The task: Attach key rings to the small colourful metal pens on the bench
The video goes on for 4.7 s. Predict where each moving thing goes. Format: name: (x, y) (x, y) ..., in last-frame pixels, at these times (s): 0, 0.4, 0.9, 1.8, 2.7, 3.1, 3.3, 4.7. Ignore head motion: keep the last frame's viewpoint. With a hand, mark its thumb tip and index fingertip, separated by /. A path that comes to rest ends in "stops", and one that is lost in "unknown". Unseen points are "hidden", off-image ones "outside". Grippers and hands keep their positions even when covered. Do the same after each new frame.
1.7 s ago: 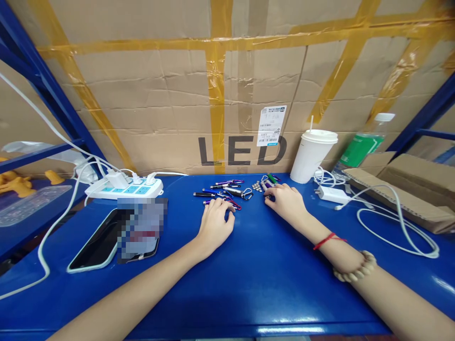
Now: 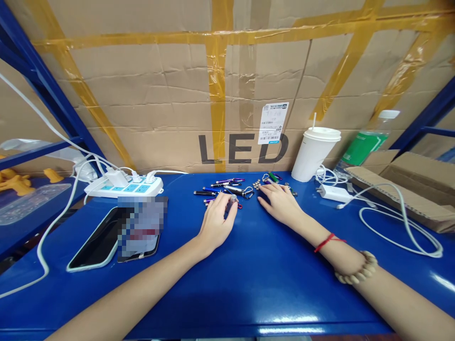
silver mini flashlight body: (230, 203) (232, 208) (233, 209) stops
left hand: (236, 203)/(237, 206) (238, 204)/(233, 214) (237, 207)/(240, 211) (240, 212)/(248, 204) (237, 207)/(241, 207) (241, 207)/(241, 211) stops
right hand: (259, 197)/(259, 188) (263, 196)/(262, 197) (258, 199)/(258, 200) (245, 211)/(243, 209) (248, 199)/(245, 194) (259, 196)/(256, 190) (260, 196)/(258, 194) (248, 207)/(245, 205)

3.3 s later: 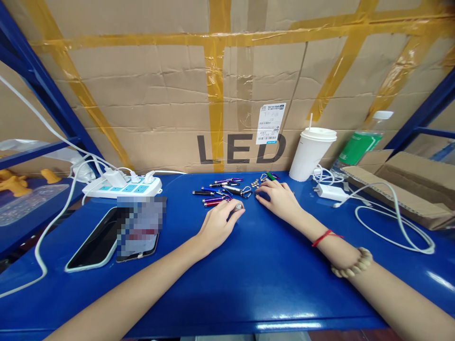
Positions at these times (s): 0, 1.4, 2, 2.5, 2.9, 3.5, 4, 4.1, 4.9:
right hand: (258, 195)/(257, 194) (246, 206)/(243, 204) (256, 192)/(252, 185) (261, 196)/(254, 189) (261, 199)/(252, 192) (267, 198)/(253, 194) (259, 200)/(254, 191) (259, 200)/(254, 191) (253, 200)/(250, 194)

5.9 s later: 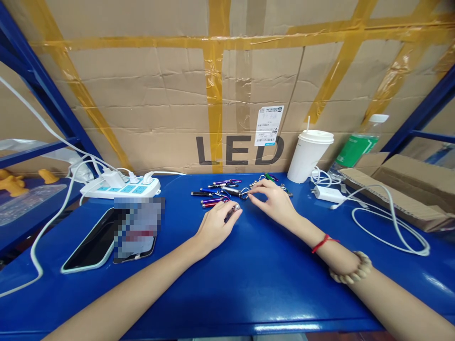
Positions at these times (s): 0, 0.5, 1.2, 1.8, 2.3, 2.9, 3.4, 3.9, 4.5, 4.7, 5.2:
left hand: (240, 210)/(240, 212) (236, 211)/(239, 208) (236, 207)/(235, 204) (236, 208)/(234, 205) (237, 210)/(239, 208) (236, 208)/(241, 206) (236, 210)/(240, 212) (238, 216)/(237, 218) (237, 213)/(235, 216) (238, 213)/(240, 209) (236, 211)/(239, 214)
right hand: (250, 195)/(249, 195) (241, 210)/(239, 210) (279, 193)/(279, 193) (261, 191)/(256, 187) (246, 201)/(238, 201) (242, 204)/(239, 199) (245, 210)/(241, 210) (243, 214)/(246, 217) (240, 211)/(244, 213) (241, 210)/(245, 212) (242, 210)/(240, 205)

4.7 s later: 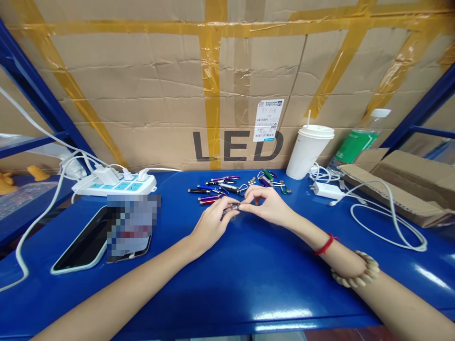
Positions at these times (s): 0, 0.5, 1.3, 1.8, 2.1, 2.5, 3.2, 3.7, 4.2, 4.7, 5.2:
silver mini flashlight body: (231, 208) (233, 206) (237, 214) (236, 212) (236, 208) (234, 203) (229, 204) (222, 201) (223, 203) (226, 205) (228, 206)
carabiner key ring with end cap: (278, 185) (278, 185) (278, 185) (278, 185) (278, 185) (279, 185) (280, 186) (239, 194) (239, 207) (240, 213) (236, 202)
left hand: (236, 210)/(238, 206) (234, 208)/(237, 212) (238, 214)/(246, 215) (238, 212)/(243, 213) (236, 210)/(241, 209) (234, 206)/(238, 207) (235, 205)/(232, 207) (231, 201)/(227, 206) (230, 204)/(226, 206) (232, 207)/(228, 209) (236, 208)/(230, 209)
right hand: (239, 207)/(243, 209) (240, 208)/(238, 202) (243, 216)/(246, 217) (241, 215)/(245, 215) (241, 212)/(241, 208) (261, 183)/(257, 180) (279, 187)/(278, 189) (243, 193)/(239, 193) (237, 211)/(229, 203) (238, 214)/(237, 213) (239, 207)/(239, 208)

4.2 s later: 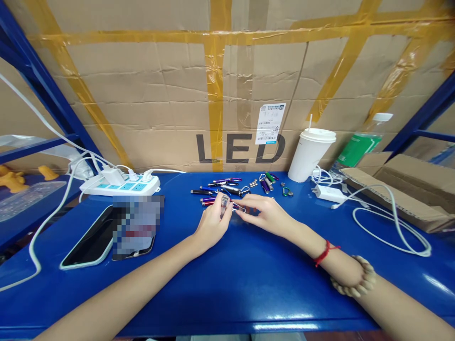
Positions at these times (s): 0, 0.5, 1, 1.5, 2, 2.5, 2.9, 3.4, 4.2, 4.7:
silver mini flashlight body: (225, 204) (228, 206) (230, 207) (234, 207) (227, 207) (226, 209) (225, 204) (218, 206) hidden hidden
carabiner key ring with end cap: (240, 208) (242, 214) (238, 204) (240, 199) (240, 200) (237, 206) (236, 202) stops
purple mini flashlight body: (265, 187) (265, 187) (265, 187) (265, 187) (265, 187) (265, 187) (262, 186) (258, 186) (232, 211) (233, 213)
left hand: (232, 205)/(227, 207) (233, 209)/(230, 210) (237, 209)/(232, 210) (237, 210)/(238, 217) (233, 205)/(234, 204) (228, 209)/(226, 208) (220, 209)/(226, 204) (238, 221)/(244, 226) (237, 210)/(235, 215) (238, 211)/(232, 218)
right hand: (239, 213)/(230, 204) (240, 215)/(239, 214) (241, 208)/(240, 210) (243, 205)/(236, 196) (243, 206)/(236, 199) (243, 211)/(235, 204) (263, 196)/(259, 188) (260, 189)/(258, 189) (241, 206)/(231, 197) (253, 198)/(248, 189)

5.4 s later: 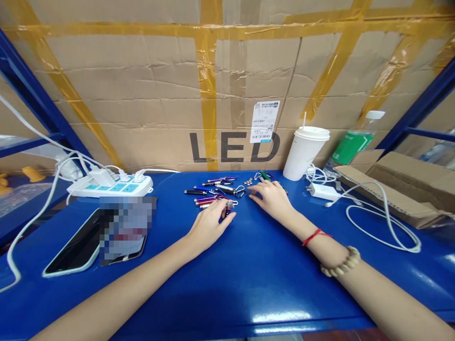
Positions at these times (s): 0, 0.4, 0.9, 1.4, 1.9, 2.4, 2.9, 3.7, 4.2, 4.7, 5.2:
right hand: (252, 194)/(248, 190) (253, 195)/(250, 192) (248, 189)/(246, 189) (237, 203)/(234, 203) (236, 205)/(236, 208) (235, 208)/(236, 208) (235, 212)/(233, 210) (236, 209)/(234, 210) (235, 209)/(235, 208) (244, 194)/(244, 192) (250, 195)/(245, 188)

